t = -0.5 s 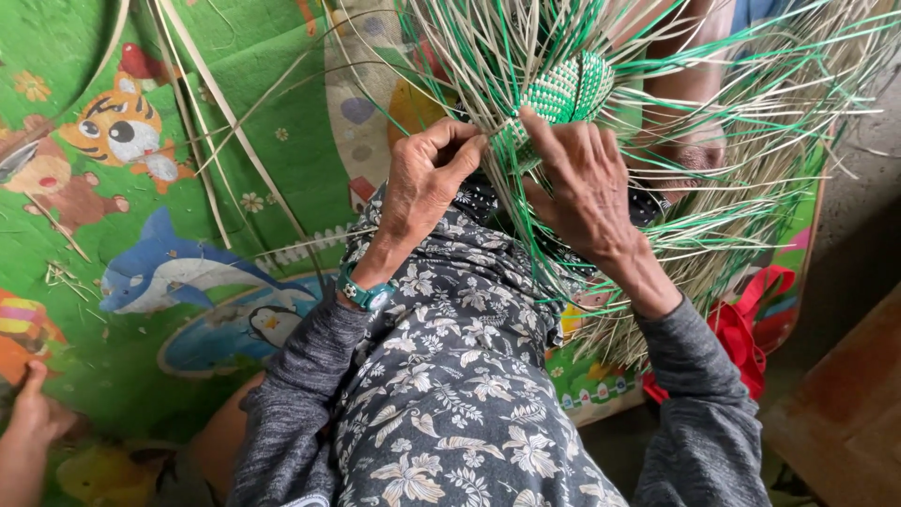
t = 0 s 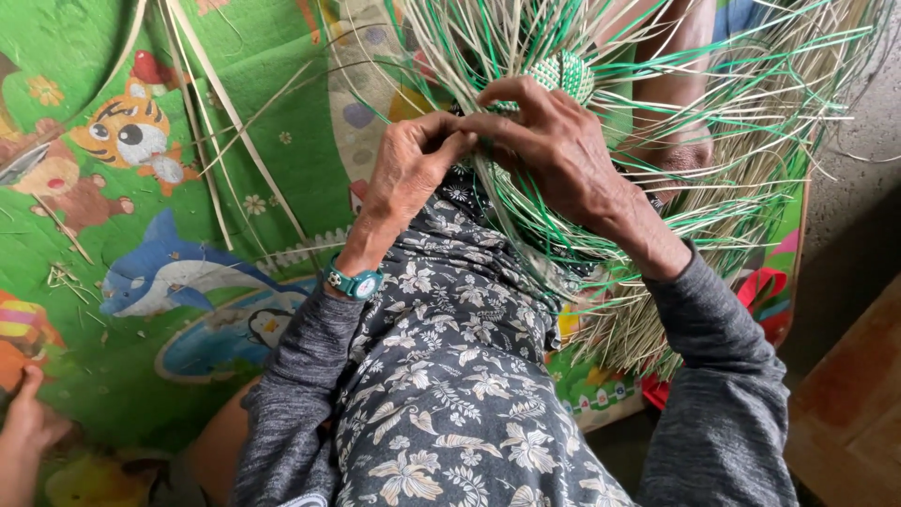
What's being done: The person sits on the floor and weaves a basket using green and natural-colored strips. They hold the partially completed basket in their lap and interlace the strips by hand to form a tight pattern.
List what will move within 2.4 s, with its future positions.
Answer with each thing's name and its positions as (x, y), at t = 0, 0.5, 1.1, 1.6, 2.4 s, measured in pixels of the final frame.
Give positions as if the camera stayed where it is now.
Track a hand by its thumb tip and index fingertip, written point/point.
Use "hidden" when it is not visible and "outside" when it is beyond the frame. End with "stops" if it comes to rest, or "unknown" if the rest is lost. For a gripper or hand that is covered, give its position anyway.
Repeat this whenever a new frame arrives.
partly woven green and natural basket: (542, 96) (534, 103) (541, 111) (536, 111) (525, 107)
left hand: (476, 134)/(479, 139) (477, 123)/(478, 131) (475, 132)/(487, 123) (478, 136)/(484, 123) (474, 135)/(474, 125)
right hand: (482, 144)/(459, 117) (500, 142)/(485, 93) (481, 108)/(488, 107) (485, 108)/(483, 112) (472, 116)/(474, 105)

